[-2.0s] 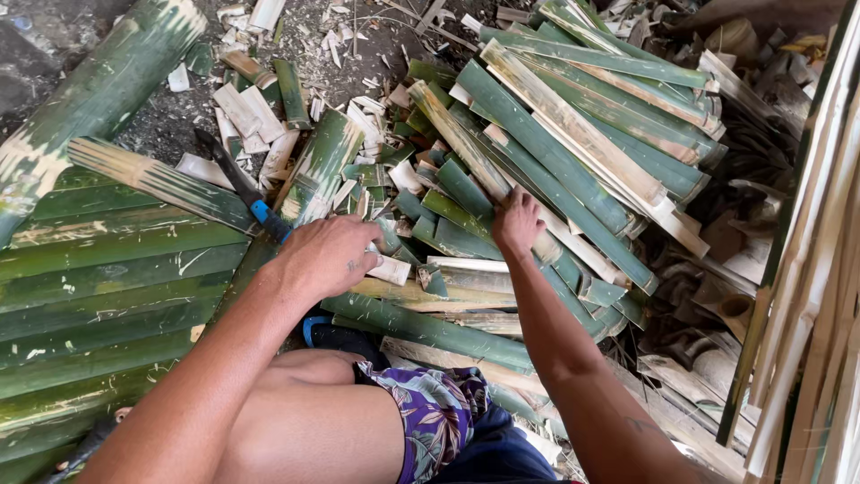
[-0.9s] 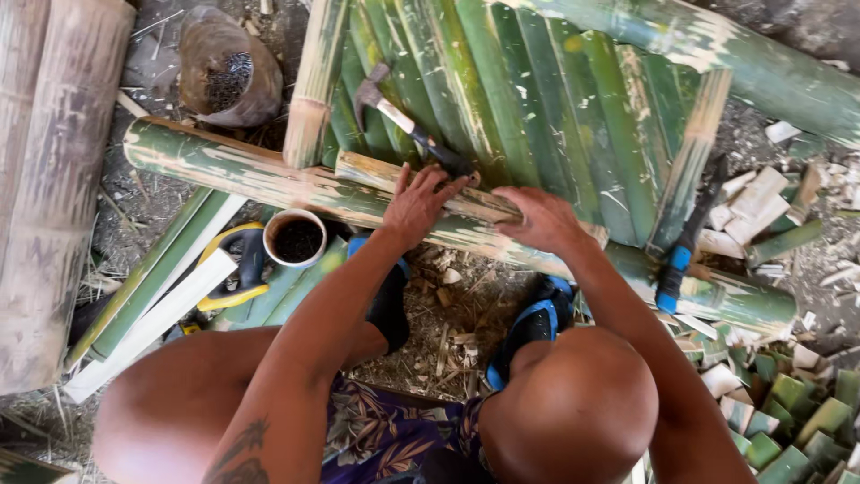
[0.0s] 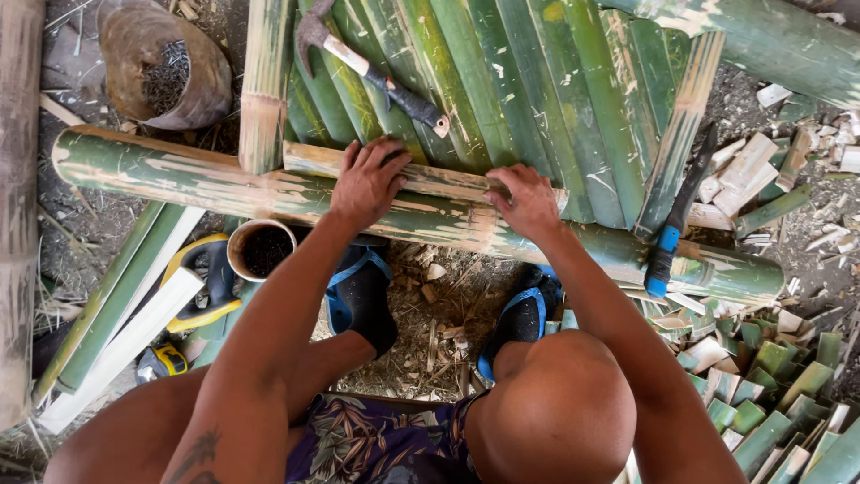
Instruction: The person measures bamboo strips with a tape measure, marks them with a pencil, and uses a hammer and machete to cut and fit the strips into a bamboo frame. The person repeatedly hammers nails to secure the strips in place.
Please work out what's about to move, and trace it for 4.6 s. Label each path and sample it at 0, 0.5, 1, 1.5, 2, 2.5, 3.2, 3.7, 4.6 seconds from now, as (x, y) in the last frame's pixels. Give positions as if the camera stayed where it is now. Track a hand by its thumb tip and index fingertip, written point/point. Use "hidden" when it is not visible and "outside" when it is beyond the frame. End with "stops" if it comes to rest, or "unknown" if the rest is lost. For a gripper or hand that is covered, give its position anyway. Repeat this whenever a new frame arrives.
split bamboo strip: (425, 179) (423, 184) (415, 182) (416, 182) (443, 134) (580, 273) (560, 352) (556, 351) (536, 339)
blue-handled machete: (679, 215) (679, 215) (679, 215) (679, 215) (679, 215) (697, 245) (715, 298) (713, 283) (698, 283)
left hand: (405, 180)/(409, 154) (401, 191)/(404, 162) (393, 188)/(391, 157) (394, 191)/(390, 157) (437, 190)/(432, 180) (660, 257)/(632, 231) (673, 320)/(628, 332) (673, 327)/(627, 320) (650, 332)/(620, 304)
right hand: (486, 198)/(490, 178) (520, 210)/(521, 178) (507, 214)/(508, 184) (509, 214)/(512, 184) (542, 199)/(545, 186) (691, 272)/(716, 268) (691, 337)/(722, 335) (681, 334)/(699, 342) (675, 330)/(697, 335)

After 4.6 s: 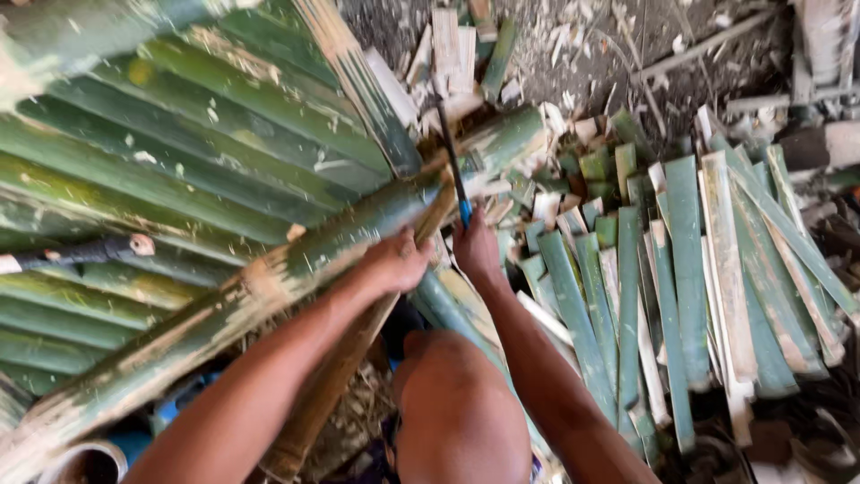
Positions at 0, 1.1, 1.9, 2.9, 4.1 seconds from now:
split bamboo strip: (365, 329) (397, 328) (371, 338) (414, 229) (392, 239)
left hand: (433, 246)/(409, 240) (447, 224)/(434, 263) (432, 233)/(420, 250) (408, 265)/(390, 225) (409, 243)/(391, 228)

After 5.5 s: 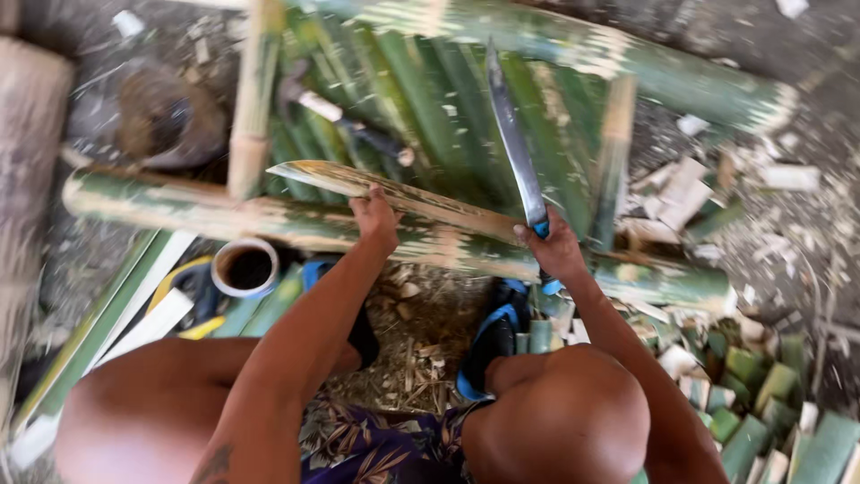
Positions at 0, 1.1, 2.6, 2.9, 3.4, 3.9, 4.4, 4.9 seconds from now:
split bamboo strip: (410, 200) (393, 196) (389, 196) (435, 198) (559, 262) (571, 264) (645, 277) (666, 280)
blue-handled machete: (523, 172) (466, 165) (483, 167) (632, 181) (639, 249) (624, 264) (675, 265) (692, 267)
left hand: (376, 186)/(357, 189) (364, 202)/(351, 173) (436, 215)/(420, 187) (474, 213)/(458, 184) (627, 277)/(598, 232) (617, 280)/(594, 238) (565, 305)/(572, 291) (578, 311)/(593, 287)
right hand: (517, 229)/(533, 217) (478, 208)/(495, 191) (493, 208)/(511, 183) (592, 231)/(597, 227) (622, 303)/(640, 293) (618, 305)/(630, 300) (646, 304)/(659, 303) (653, 303)/(672, 303)

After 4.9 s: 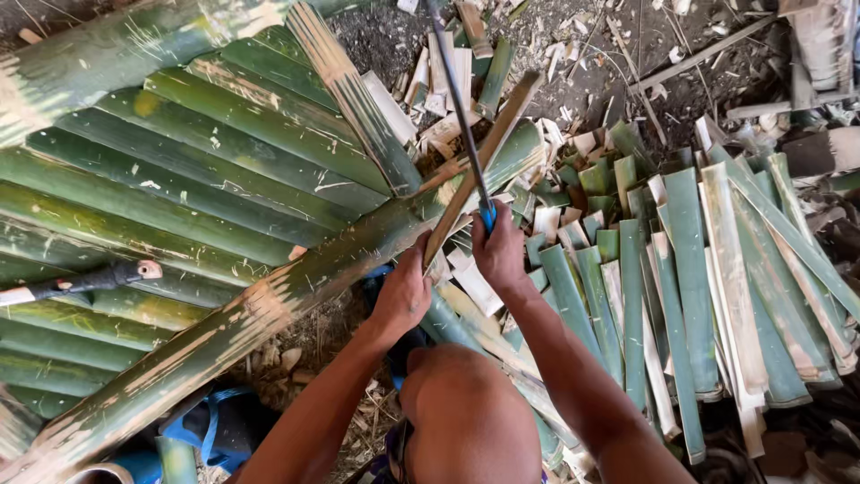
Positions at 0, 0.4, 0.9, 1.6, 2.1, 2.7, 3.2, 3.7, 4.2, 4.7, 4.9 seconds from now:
split bamboo strip: (468, 181) (447, 199) (455, 198) (400, 196) (342, 151) (353, 186) (354, 193) (354, 190) (354, 191) (347, 191) (346, 192)
blue-handled machete: (473, 159) (456, 175) (474, 172) (470, 169) (495, 132) (432, 169) (429, 167) (428, 171) (465, 149) (463, 152) (427, 174)
left hand: (423, 268)/(419, 236) (430, 268)/(424, 238) (444, 254)/(436, 228) (369, 215)/(379, 199) (399, 184)/(399, 184) (390, 195)/(385, 193) (382, 206)/(379, 197) (392, 192)/(394, 192) (383, 195)/(387, 194) (383, 181)/(384, 187) (380, 186)/(382, 187)
right hand: (469, 216)/(483, 202) (470, 220)/(484, 204) (477, 206)/(490, 192) (481, 234)/(491, 226) (491, 210)/(506, 188) (459, 221)/(473, 214) (454, 221)/(468, 213) (453, 220)/(468, 213) (471, 217)/(483, 203) (470, 221)/(482, 214) (450, 223)/(464, 216)

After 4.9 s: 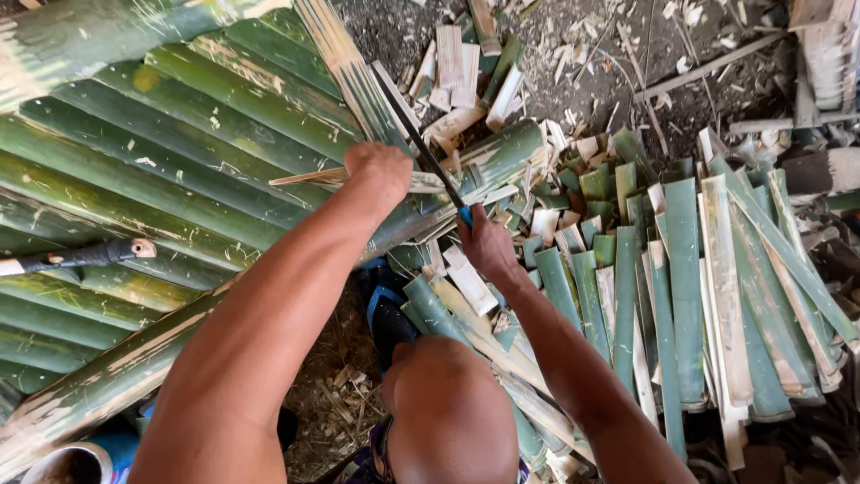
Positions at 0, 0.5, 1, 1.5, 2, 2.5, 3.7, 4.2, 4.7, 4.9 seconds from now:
split bamboo strip: (355, 176) (351, 174) (348, 180) (402, 196) (403, 208) (365, 214) (174, 290) (171, 292) (185, 289) (180, 292)
blue-handled machete: (435, 164) (439, 162) (450, 155) (436, 163) (462, 177) (459, 179) (394, 151) (382, 170) stops
left hand: (389, 171)/(390, 174) (388, 178)/(383, 172) (389, 195)/(378, 175) (385, 213)/(382, 212) (404, 224)/(393, 214) (383, 214)/(392, 194) (161, 314)/(143, 278) (145, 325)/(132, 290) (145, 327)/(130, 293) (141, 331)/(123, 298)
right hand: (456, 214)/(470, 208) (460, 212)/(474, 209) (466, 212)/(479, 206) (444, 224)/(447, 229) (458, 221)/(460, 233) (466, 231)/(475, 240) (404, 209)/(401, 189) (254, 188)/(244, 165) (101, 262)/(82, 238) (93, 274)/(38, 250)

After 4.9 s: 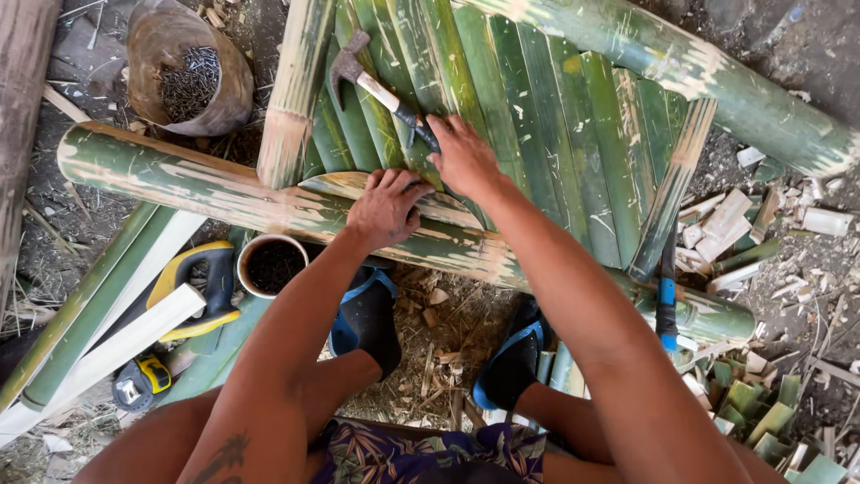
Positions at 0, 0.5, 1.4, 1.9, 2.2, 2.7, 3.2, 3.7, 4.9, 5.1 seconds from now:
split bamboo strip: (390, 192) (395, 189) (409, 178) (409, 178) (409, 178) (409, 178) (396, 177) stops
claw hammer: (396, 105) (428, 114) (432, 197) (425, 222) (452, 236) (516, 243) (514, 253) (484, 231) (493, 222) (512, 222)
left hand: (416, 217)/(430, 187) (415, 214)/(424, 179) (239, 152)/(240, 135) (295, 255)/(293, 257) (294, 256)/(295, 256) (362, 208)/(364, 203) (438, 204)/(435, 191) (437, 203)/(433, 186) (430, 201)/(433, 183) (410, 197)/(433, 170)
right hand: (434, 157)/(432, 115) (460, 158)/(462, 129) (407, 226)/(419, 226) (403, 255)/(417, 253) (429, 263)/(439, 264) (506, 263)/(509, 252) (513, 264)/(516, 233) (482, 246)/(484, 195) (486, 237)/(483, 183) (493, 237)/(505, 189)

